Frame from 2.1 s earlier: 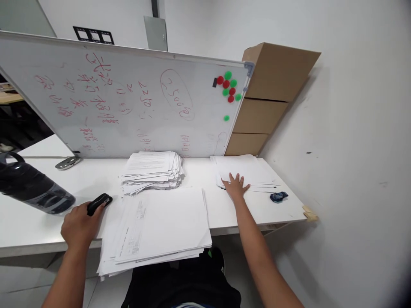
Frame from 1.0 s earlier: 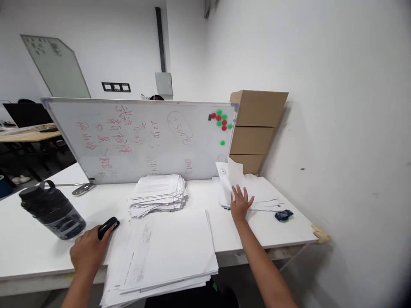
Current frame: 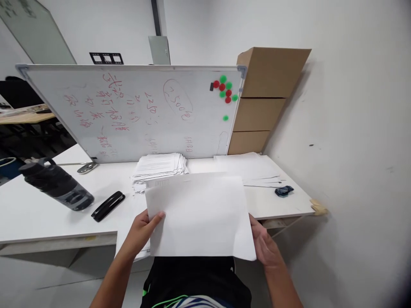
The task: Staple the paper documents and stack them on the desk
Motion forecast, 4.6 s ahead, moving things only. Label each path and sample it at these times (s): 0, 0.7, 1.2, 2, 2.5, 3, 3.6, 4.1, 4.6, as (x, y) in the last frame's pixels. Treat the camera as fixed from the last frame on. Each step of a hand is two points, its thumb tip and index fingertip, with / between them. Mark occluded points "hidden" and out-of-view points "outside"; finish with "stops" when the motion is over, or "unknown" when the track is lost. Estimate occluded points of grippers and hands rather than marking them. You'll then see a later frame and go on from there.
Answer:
black stapler: (108, 206) (108, 206) (108, 206) (108, 206) (108, 206) (112, 200) (144, 208) (150, 209) (163, 210)
blank white paper set: (200, 216) (177, 191) (181, 207) (184, 214) (189, 221) (203, 224) (199, 227) (198, 230) (199, 232)
left hand: (163, 214)/(163, 215) (156, 204)/(154, 203) (150, 216)/(149, 213) (153, 214)/(152, 214) (148, 212)/(149, 210) (115, 200)/(109, 202) (144, 212)/(143, 204) (152, 213)/(152, 206) (166, 214)/(166, 207)
right hand: (260, 225)/(235, 212) (206, 201)/(205, 201) (214, 212)/(213, 207) (212, 212)/(211, 210) (215, 221)/(214, 217) (225, 229)/(223, 228) stops

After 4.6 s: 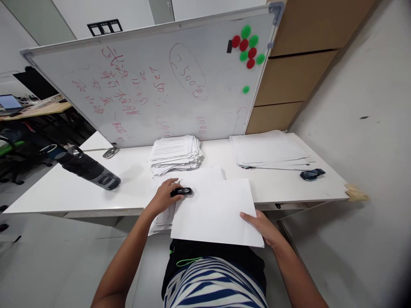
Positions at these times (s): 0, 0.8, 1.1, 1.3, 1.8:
left hand: (183, 195)/(183, 189) (201, 179)/(203, 174) (198, 174)/(199, 170) (182, 177)/(185, 174) (183, 192)/(181, 186)
right hand: (240, 212)/(237, 211) (244, 195)/(239, 198) (243, 195)/(239, 192) stops

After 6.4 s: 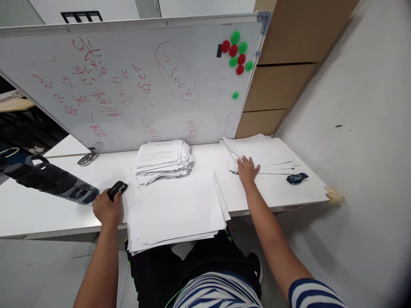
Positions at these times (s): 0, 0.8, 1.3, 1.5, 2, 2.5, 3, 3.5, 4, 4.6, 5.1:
black stapler: hidden (104, 204) (104, 204) (104, 204) (104, 204) (104, 204) (112, 196) (125, 201) (147, 207) (160, 206) (156, 203)
stamped printed paper set: (257, 152) (200, 184) (195, 197) (195, 182) (189, 189) (194, 208) (205, 205) (205, 203) (206, 209) stops
right hand: (240, 159)/(238, 157) (241, 191)/(226, 185) (246, 200)/(232, 194) (229, 193)/(224, 187) (215, 199)/(214, 194) (220, 210)/(218, 208) (228, 211)/(227, 208) (228, 212)/(226, 209) (228, 215)/(226, 212) (232, 202)/(227, 200) (230, 200)/(227, 202)

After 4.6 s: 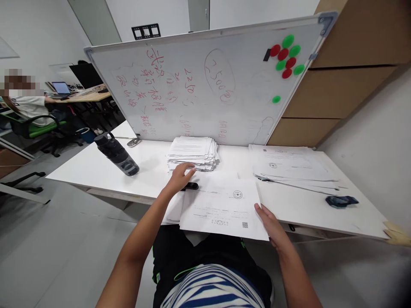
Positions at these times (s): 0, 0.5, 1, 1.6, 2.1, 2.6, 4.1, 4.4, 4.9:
black stapler: (189, 186) (183, 185) (186, 187) (177, 188) (147, 176) (150, 173) (150, 173) (150, 173) (148, 178)
stamped printed paper set: (222, 205) (222, 201) (223, 208) (219, 222) (198, 211) (202, 205) stops
stamped printed paper set: hidden hidden hidden hidden (291, 165) (291, 165) (276, 157) (274, 150) (222, 197)
left hand: (195, 169)/(195, 168) (204, 175)/(204, 170) (199, 171)/(199, 170) (178, 191)/(180, 183) (150, 176)/(148, 172) (152, 174)/(147, 171) (152, 174)/(146, 171) (154, 173)/(144, 168) (206, 196)/(214, 192)
right hand: (253, 203)/(248, 201) (252, 202)/(247, 204) (248, 204)/(244, 204) (246, 208)/(243, 208) (238, 196)/(241, 187) (262, 171)/(273, 167) (275, 168)/(273, 168) (274, 167)/(273, 161) (214, 227)/(211, 207)

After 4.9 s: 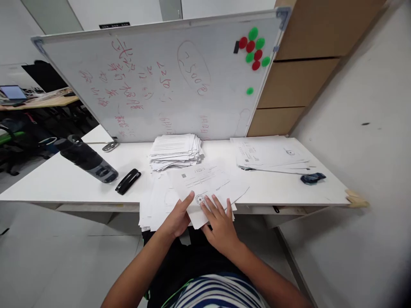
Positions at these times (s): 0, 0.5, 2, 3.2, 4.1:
black stapler: (128, 181) (128, 181) (128, 181) (147, 179) (179, 183)
stamped printed paper set: (207, 190) (212, 213) (195, 174) (207, 173) (215, 192)
left hand: (191, 192)/(200, 187) (187, 216)/(185, 211) (171, 184)/(171, 180) (148, 180)/(144, 175) (186, 172)/(185, 172)
right hand: (203, 224)/(197, 203) (255, 211)/(266, 200) (219, 179)/(218, 175) (226, 172)/(225, 172) (237, 183)/(234, 187)

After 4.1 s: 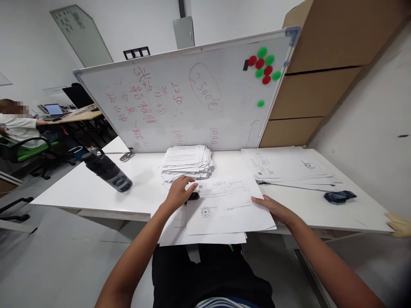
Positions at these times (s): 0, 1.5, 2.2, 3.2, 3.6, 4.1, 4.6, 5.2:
black stapler: (189, 196) (190, 195) (150, 181) (152, 181) (152, 180) (152, 181) (150, 180) (142, 190)
stamped printed paper set: (226, 205) (227, 212) (208, 213) (203, 214) stops
white paper set with curled corner: hidden hidden (275, 163) (275, 162) (277, 161) (278, 162) (263, 150) (218, 178)
left hand: (196, 184)/(196, 184) (197, 199)/(195, 192) (155, 180)/(149, 180) (156, 180)/(149, 180) (156, 180)/(149, 179) (156, 180)/(149, 180) (154, 179)/(148, 174) (187, 189)/(194, 183)
right hand: (250, 198)/(247, 201) (247, 198)/(243, 200) (234, 198)/(231, 195) (269, 173)/(272, 164) (270, 173)/(272, 167) (262, 173)/(268, 167) (266, 165)/(264, 163) (264, 197)/(243, 187)

